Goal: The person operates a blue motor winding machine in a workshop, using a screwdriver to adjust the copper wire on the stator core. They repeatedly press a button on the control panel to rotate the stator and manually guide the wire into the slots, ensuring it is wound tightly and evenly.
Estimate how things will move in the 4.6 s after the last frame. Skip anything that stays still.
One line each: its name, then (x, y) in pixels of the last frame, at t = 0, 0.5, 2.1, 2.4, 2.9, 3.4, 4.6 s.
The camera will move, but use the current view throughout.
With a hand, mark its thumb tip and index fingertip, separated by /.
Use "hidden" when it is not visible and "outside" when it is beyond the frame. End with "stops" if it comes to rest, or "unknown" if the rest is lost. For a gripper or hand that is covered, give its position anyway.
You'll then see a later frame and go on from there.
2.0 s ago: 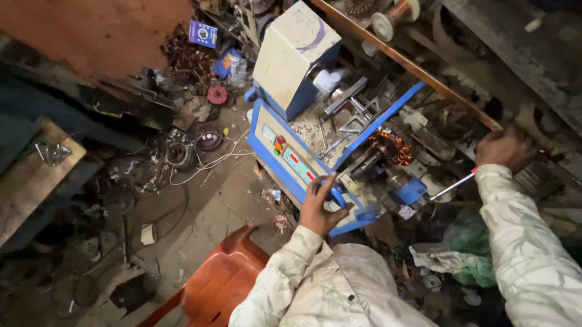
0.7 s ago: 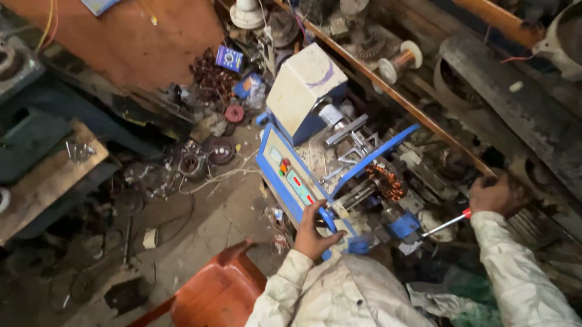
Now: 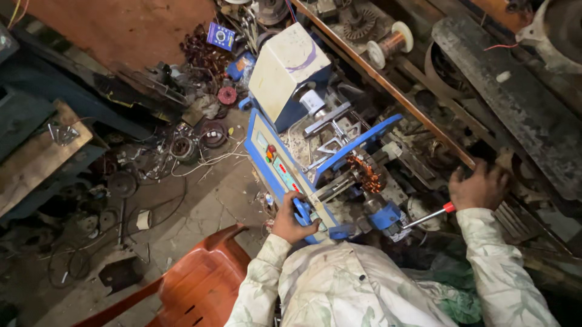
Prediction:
metal lever with red handle: (440, 213) (439, 213) (450, 232) (443, 211) stops
left hand: (319, 222)/(302, 197) (317, 220)/(300, 195) (332, 229)/(322, 200) (329, 217)/(311, 193) (328, 216)/(310, 191) (329, 217)/(310, 191) (328, 222)/(310, 191)
right hand: (462, 171)/(477, 169) (462, 171)/(476, 167) (465, 160)/(474, 154) (477, 172)/(485, 167) stops

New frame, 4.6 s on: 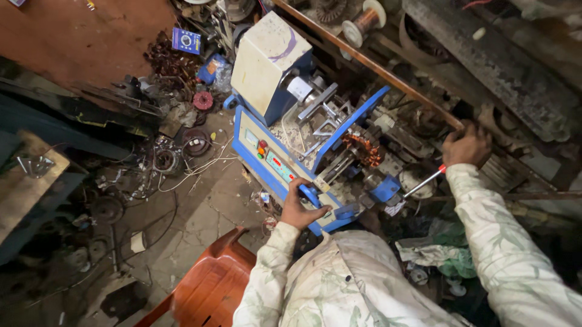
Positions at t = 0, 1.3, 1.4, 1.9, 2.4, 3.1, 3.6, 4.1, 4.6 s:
metal lever with red handle: (435, 175) (437, 180) (438, 182) (437, 179) (437, 180) (435, 180) (437, 183) (436, 190) (402, 208)
bent metal winding arm: (286, 120) (286, 120) (286, 120) (286, 120) (356, 76) (284, 125) stops
left hand: (329, 208)/(306, 181) (269, 147)/(282, 151) (271, 146)/(284, 151) (291, 123)/(279, 115) (347, 59)/(337, 53) (325, 171)/(329, 142) (329, 167)/(330, 147) (324, 166)/(331, 147) (323, 164)/(331, 144)
right hand: (460, 131)/(467, 125) (459, 142)/(460, 132) (460, 142)/(463, 134) (462, 140)/(463, 135) (463, 137)/(467, 130) (460, 137)/(465, 131) (478, 135)/(466, 142) (473, 149)/(460, 159) (390, 211)/(400, 200)

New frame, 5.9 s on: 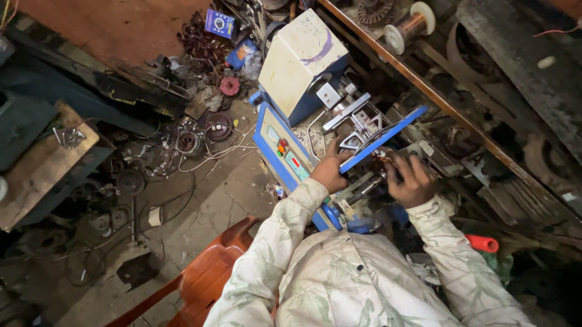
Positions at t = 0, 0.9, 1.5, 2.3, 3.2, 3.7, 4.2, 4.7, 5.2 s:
metal lever with red handle: (471, 242) (471, 242) (471, 242) (459, 211) (455, 212) (457, 213) (462, 214) (465, 215) (469, 217)
left hand: (346, 178)/(356, 157) (344, 175)/(355, 157) (345, 176)/(360, 154) (343, 178)/(353, 159) (282, 151)/(298, 151) (280, 165)/(288, 166) (296, 177)/(290, 164) (312, 198)/(300, 175) (303, 182)/(291, 159)
right hand: (390, 163)/(391, 151) (390, 162)/(392, 149) (386, 159)/(389, 145) (473, 178)/(483, 174) (468, 173)/(475, 184) (477, 178)/(477, 183) (487, 179)/(489, 188) (475, 170)/(484, 170) (483, 176)/(489, 175)

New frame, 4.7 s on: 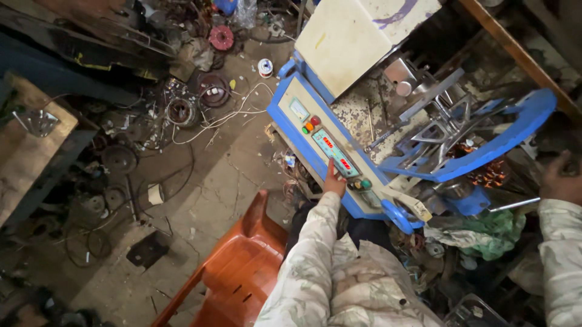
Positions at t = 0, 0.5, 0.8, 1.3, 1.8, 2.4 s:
metal lever with red handle: (532, 201) (536, 201) (537, 202) (539, 204) (550, 209) outside
left hand: (345, 176)/(330, 150) (333, 158)/(318, 131) (325, 161)/(319, 131) (329, 154)/(319, 130) (327, 153)/(320, 133) (392, 214)/(374, 178)
right hand: (564, 155)/(571, 154) (569, 162)/(574, 160) (569, 165)/(575, 170) (565, 165)/(570, 171) stops

